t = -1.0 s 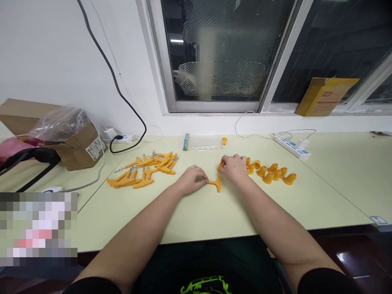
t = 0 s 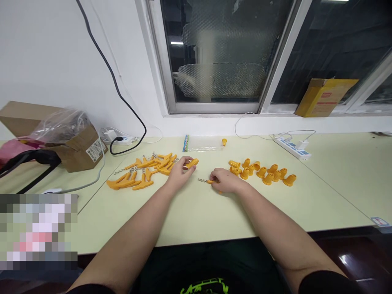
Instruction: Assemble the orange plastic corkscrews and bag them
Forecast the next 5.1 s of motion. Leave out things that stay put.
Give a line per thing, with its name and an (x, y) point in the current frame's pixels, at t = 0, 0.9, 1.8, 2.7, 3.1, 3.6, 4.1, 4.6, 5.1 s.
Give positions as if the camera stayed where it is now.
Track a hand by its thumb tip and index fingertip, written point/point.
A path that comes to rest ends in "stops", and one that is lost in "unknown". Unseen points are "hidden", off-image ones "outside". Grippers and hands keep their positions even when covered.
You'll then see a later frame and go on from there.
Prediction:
orange T-handle corkscrew: (210, 181) (212, 172) (207, 176) (210, 175) (208, 169) (208, 168) (209, 169) (211, 171) (208, 167)
orange plastic corkscrew sleeve: (192, 164) (193, 168) hidden (194, 174) (192, 171) (191, 170) (192, 171) (193, 172) (190, 169)
left hand: (195, 166)/(193, 161) (197, 168)/(194, 166) (204, 176)/(201, 176) (203, 177)/(201, 175) (200, 173)/(197, 171) (201, 172)/(198, 170) (201, 172)/(198, 170) (203, 174)/(200, 171) (200, 171)/(197, 168)
right hand: (214, 185)/(212, 183) (211, 174)/(209, 173) (207, 177)/(203, 179) (207, 170)/(207, 171) (210, 167)/(211, 167) (211, 167)/(211, 169) (211, 164)/(214, 172) (210, 165)/(211, 167) (213, 172)/(210, 165)

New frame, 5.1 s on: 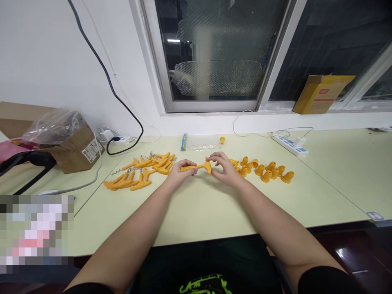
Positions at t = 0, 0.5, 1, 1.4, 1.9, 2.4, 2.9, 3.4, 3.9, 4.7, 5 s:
orange plastic corkscrew sleeve: (188, 168) (190, 171) (190, 170) (191, 166) (188, 165) (191, 160) (193, 162) (194, 165) (195, 163) (196, 163) (208, 161)
left hand: (199, 169)/(196, 167) (202, 172)/(198, 170) (201, 173)/(197, 170) (199, 170)/(193, 165) (196, 165)/(190, 163) (191, 159)/(188, 153) (191, 159)/(188, 159) (191, 159)/(187, 162) (193, 161)/(189, 159) (188, 160)/(180, 154) (180, 170)/(179, 164)
right hand: (211, 171)/(208, 163) (210, 165)/(211, 162) (211, 169)/(206, 164) (206, 173)/(207, 163) (209, 174)/(206, 163) (203, 173)/(205, 167) (208, 171)/(206, 167) (203, 176)/(202, 172) (203, 174)/(203, 172) (206, 166)/(210, 166) (206, 173)/(207, 169)

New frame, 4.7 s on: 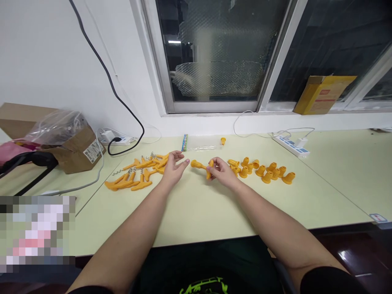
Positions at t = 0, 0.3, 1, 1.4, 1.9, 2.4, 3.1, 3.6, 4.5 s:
orange T-handle corkscrew: (208, 169) (209, 170) (202, 170) (202, 172) (197, 175) (201, 173) stops
orange plastic corkscrew sleeve: (197, 164) (208, 161) (195, 165) (195, 163) (194, 163) (198, 162) stops
orange T-handle corkscrew: hidden hidden (177, 164) (175, 166) (176, 166) (184, 165) (187, 161) (188, 162) (191, 168)
orange plastic corkscrew sleeve: (232, 163) (232, 163) (232, 163) (232, 163) (232, 163) (230, 162) (213, 159) (212, 160) (208, 171)
left hand: (188, 161)/(181, 154) (180, 170)/(179, 164) (178, 173)/(180, 166) (176, 171)/(178, 167) (180, 173)/(178, 159) (185, 169)/(188, 160) (190, 163)/(186, 154) (191, 165)/(189, 155) (202, 171)/(192, 164)
right hand: (206, 167)/(211, 166) (207, 174)/(208, 170) (203, 183)/(198, 179) (208, 179)/(201, 174) (203, 184)/(196, 175) (226, 167)/(231, 167) (219, 164)/(217, 161) (216, 164)/(217, 157) (210, 161)/(209, 173)

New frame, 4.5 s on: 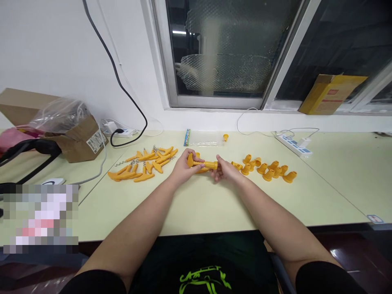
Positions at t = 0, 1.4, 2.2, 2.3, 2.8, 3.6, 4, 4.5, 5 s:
orange T-handle corkscrew: (194, 162) (194, 169) stops
orange plastic corkscrew sleeve: (211, 166) (194, 156) (198, 157) stops
orange T-handle corkscrew: hidden hidden hidden (154, 155) (154, 143) (183, 156) (191, 161) (193, 166) (193, 166)
orange plastic corkscrew sleeve: (225, 137) (226, 140) (210, 173) (211, 174) (215, 163) (218, 157) (210, 164) (209, 166) (210, 170)
left hand: (205, 165)/(195, 158) (197, 178)/(202, 168) (167, 161)/(166, 153) (168, 162)/(166, 154) (160, 147)/(159, 143) (189, 160)/(190, 157) (196, 165)/(197, 162) (200, 163)/(196, 165) (206, 173)/(204, 166)
right hand: (213, 157)/(211, 168) (228, 143)/(226, 143) (212, 176)/(207, 173) (212, 179)/(207, 177) (212, 166)/(212, 162) (218, 162)/(219, 155) (212, 167)/(210, 162) (211, 169)/(208, 166) (207, 166)/(209, 169)

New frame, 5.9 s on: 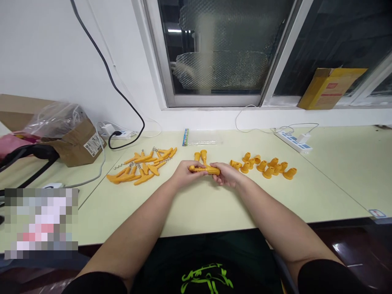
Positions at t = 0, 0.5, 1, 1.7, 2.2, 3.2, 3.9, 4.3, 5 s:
orange T-handle corkscrew: (196, 169) (195, 158) (217, 150) (214, 158) stops
orange plastic corkscrew sleeve: (213, 171) (210, 160) (217, 161) (208, 166) stops
orange T-handle corkscrew: hidden hidden hidden hidden (165, 158) (169, 155) (192, 148) (186, 144) (190, 160)
orange plastic corkscrew sleeve: hidden hidden hidden hidden (234, 164) (229, 161) (226, 156) (221, 154) (213, 162)
left hand: (207, 173)/(206, 170) (197, 162)/(195, 155) (187, 161)/(187, 156) (170, 150)/(172, 150) (169, 163)/(168, 154) (165, 152)/(164, 151) (186, 155)/(183, 150) (180, 149)/(180, 149) (195, 161)/(196, 158)
right hand: (208, 164)/(208, 170) (213, 161)/(215, 157) (214, 164)/(213, 158) (225, 157)/(225, 156) (232, 165)/(234, 161) (226, 162)/(226, 157) (219, 156)/(223, 154) (218, 157)/(218, 151) (211, 166)/(211, 160)

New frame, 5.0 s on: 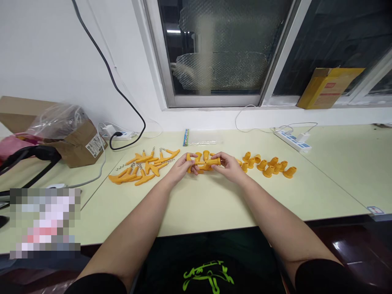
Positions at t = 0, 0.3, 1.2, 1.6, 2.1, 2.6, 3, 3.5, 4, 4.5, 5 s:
orange T-handle corkscrew: (192, 160) (193, 164) (197, 166) (192, 163) (212, 166) (221, 180) stops
orange plastic corkscrew sleeve: (214, 162) (212, 163) (216, 171) (210, 167) (224, 161) (227, 164) (220, 165) stops
orange T-handle corkscrew: (172, 156) (172, 156) (172, 156) (172, 156) (177, 153) (177, 157) (173, 148) (175, 146) (188, 162) stops
orange plastic corkscrew sleeve: hidden hidden (236, 162) (236, 162) hidden hidden hidden (238, 157) (231, 156) (228, 158) (218, 158)
left hand: (196, 161)/(197, 157) (204, 162)/(197, 164) (210, 174)/(201, 167) (206, 168)/(196, 165) (181, 158)/(182, 152) (180, 159)/(177, 159) (173, 150)/(173, 147) (172, 149)/(172, 149) (191, 162)/(185, 158) (195, 161)/(187, 159) (196, 161)/(188, 158)
right hand: (212, 166)/(212, 160) (210, 168)/(209, 162) (211, 165)/(212, 171) (207, 169)/(211, 169) (218, 163)/(220, 162) (221, 163)/(226, 161) (233, 158)/(232, 163) (239, 160)/(237, 157) (230, 160)/(235, 159) (232, 161)/(233, 160) (222, 154)/(225, 153)

